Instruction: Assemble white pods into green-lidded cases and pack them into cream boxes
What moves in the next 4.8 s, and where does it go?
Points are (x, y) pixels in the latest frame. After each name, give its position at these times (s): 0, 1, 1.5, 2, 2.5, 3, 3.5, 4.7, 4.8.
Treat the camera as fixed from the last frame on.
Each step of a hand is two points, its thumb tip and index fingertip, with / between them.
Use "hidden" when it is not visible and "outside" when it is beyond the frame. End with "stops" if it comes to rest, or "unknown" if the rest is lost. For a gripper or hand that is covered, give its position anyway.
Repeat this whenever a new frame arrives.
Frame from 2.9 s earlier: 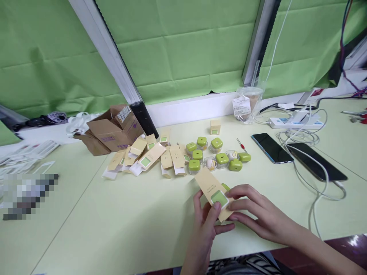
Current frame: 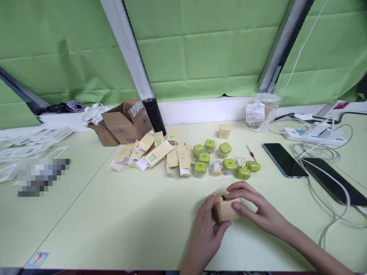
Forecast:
cream cardboard box: (227, 209) (242, 132) (231, 129) (235, 132) stops
cream cardboard box: (183, 159) (183, 159) (183, 159) (183, 159) (180, 158) (234, 188) (238, 200) (218, 196) (219, 199)
right hand: (233, 205)/(225, 201) (241, 134)/(243, 126) (232, 126)/(231, 122) (241, 177)/(229, 167) (256, 201)/(242, 191) (255, 210)/(230, 185) (262, 240)/(232, 202) (238, 237)/(224, 221) (236, 226)/(230, 227)

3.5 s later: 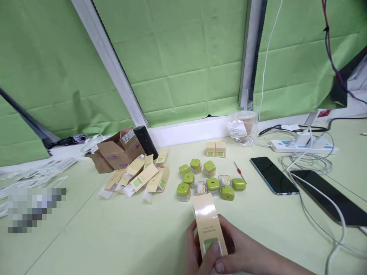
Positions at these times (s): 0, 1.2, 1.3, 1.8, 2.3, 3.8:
cream cardboard box: (209, 227) (195, 223) (197, 227) (200, 228) (208, 239) (168, 216)
green case lid: (213, 183) (213, 183) (213, 183) (213, 183) (213, 183) (216, 214)
clear plastic case base: (213, 191) (213, 191) (213, 191) (213, 191) (213, 191) (214, 223)
left hand: (213, 242)/(202, 219) (195, 223)/(189, 214) (199, 227)/(186, 213) (201, 228)/(194, 214) (216, 253)/(202, 221) (218, 254)/(201, 219)
right hand: outside/(204, 230) outside/(199, 255) (210, 261)/(206, 264) (217, 272)/(214, 261) outside/(211, 220) (220, 226)/(210, 209)

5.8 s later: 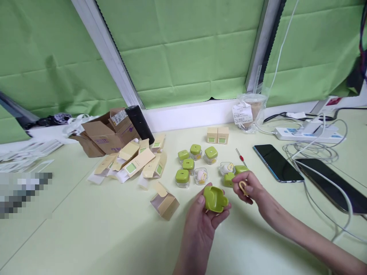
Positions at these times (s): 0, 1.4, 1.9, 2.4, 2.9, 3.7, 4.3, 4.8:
green case lid: (215, 199) (229, 202) (229, 204) (231, 211) (243, 231) (232, 193) (234, 192) (188, 228)
clear plastic case base: hidden hidden (217, 199) (217, 199) (217, 199) (211, 216) (208, 209) (205, 208)
small yellow loop: (244, 187) hidden hidden (231, 212) (222, 217) (230, 194) (232, 194) (210, 210)
left hand: (206, 195)/(214, 187) (219, 201)/(226, 208) (229, 209)/(228, 208) (232, 215)/(224, 217) (227, 213)/(221, 217) (208, 214)/(209, 208) (207, 206)/(205, 200) (187, 222)/(186, 211)
right hand: (241, 185)/(231, 187) (231, 203)/(229, 209) (235, 205)/(232, 213) (234, 231)/(225, 193) (240, 246)/(232, 211) (229, 205)/(222, 184) (229, 206)/(224, 180) (204, 206)/(205, 201)

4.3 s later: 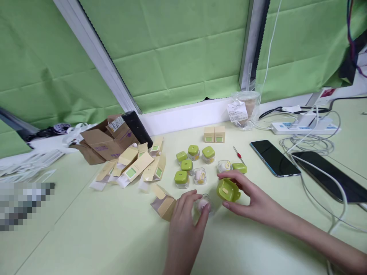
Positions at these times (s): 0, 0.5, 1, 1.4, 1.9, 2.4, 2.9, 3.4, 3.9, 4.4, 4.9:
green case lid: (228, 190) (187, 226) (190, 227) (189, 232) (201, 218) (208, 215) (200, 221) (202, 226) (203, 230) (206, 233) (209, 234)
white pod: (203, 205) (202, 208) (202, 206) (204, 208) (215, 189) (214, 213) (205, 227) (202, 239) (209, 248) (210, 241) (219, 240)
small yellow loop: (227, 192) (208, 208) (190, 224) (188, 229) (200, 216) hidden hidden hidden hidden hidden hidden
left hand: (204, 205)/(203, 199) (186, 222)/(185, 211) (181, 228)/(186, 214) (178, 234)/(184, 216) (189, 218)/(193, 203) (198, 213)/(202, 201) (211, 229)/(202, 208) (208, 242)/(205, 230) (213, 249)/(206, 236) (216, 246)/(205, 225) (206, 243)/(211, 220)
right hand: (225, 203)/(219, 179) (202, 205)/(203, 200) (205, 209)/(210, 208) (209, 207)/(207, 202) (220, 197)/(210, 180) (218, 220)/(202, 207) (215, 239)/(206, 229) (219, 247)/(209, 237) (220, 246)/(216, 246) (226, 245)/(207, 232) (219, 254)/(206, 233)

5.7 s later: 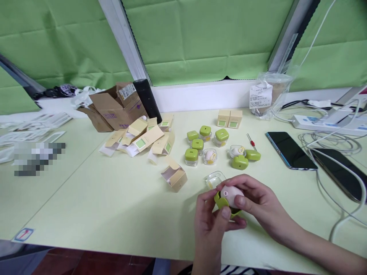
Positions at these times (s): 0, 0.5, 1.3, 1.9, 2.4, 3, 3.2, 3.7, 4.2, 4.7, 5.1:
green case lid: (224, 202) (226, 210) (224, 222) (226, 226) (223, 221) (227, 225) (228, 225) (229, 225) (227, 224) (218, 216) (231, 201)
white pod: (232, 196) (233, 198) (230, 224) (238, 233) (238, 236) (238, 233) (239, 234) (239, 229) (232, 234) (226, 220) (244, 203)
left hand: (228, 205)/(219, 194) (233, 215)/(218, 201) (225, 229)/(216, 217) (232, 243)/(221, 222) (237, 234)/(220, 225) (246, 246)/(221, 230) (249, 245)/(222, 231) (247, 251)/(223, 232) (243, 246)/(221, 226) (227, 236)/(221, 209) (248, 211)/(231, 199)
right hand: (232, 201)/(226, 189) (240, 206)/(237, 195) (230, 235)/(220, 221) (242, 258)/(230, 227) (240, 241)/(221, 231) (234, 249)/(229, 243) (233, 253)/(229, 237) (239, 251)/(222, 241) (247, 243)/(224, 213) (238, 226)/(219, 212) (248, 217)/(237, 196)

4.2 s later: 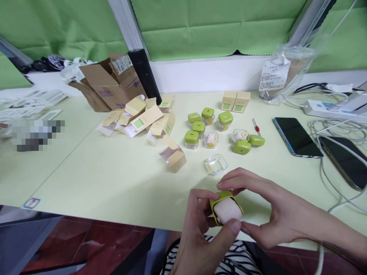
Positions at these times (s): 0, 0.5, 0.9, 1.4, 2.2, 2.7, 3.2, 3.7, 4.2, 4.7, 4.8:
green case lid: (224, 203) (215, 196) (230, 182) (262, 153) (245, 148) (242, 148) (233, 155) (234, 159) (236, 157) (241, 155) (249, 150)
white pod: (228, 212) (222, 199) (243, 185) (276, 141) (256, 156) (248, 160) (235, 160) (239, 166) (239, 164) (252, 158) (264, 150)
left hand: (238, 223)/(217, 204) (223, 214)/(218, 189) (247, 192)/(229, 180) (262, 135)/(254, 144) (248, 153)/(247, 143) (256, 171)/(248, 147) (247, 166)/(236, 151) (246, 177)/(240, 156) (247, 171)/(239, 153) (257, 173)/(244, 144) (250, 172)/(236, 137)
right hand: (241, 220)/(221, 192) (234, 205)/(216, 192) (246, 197)/(237, 177) (288, 132)/(276, 134) (247, 163)/(248, 150) (242, 167)/(238, 153) (248, 166)/(241, 147) (242, 176)/(242, 152) (246, 177)/(246, 150) (253, 168)/(249, 145) (263, 156)/(255, 139)

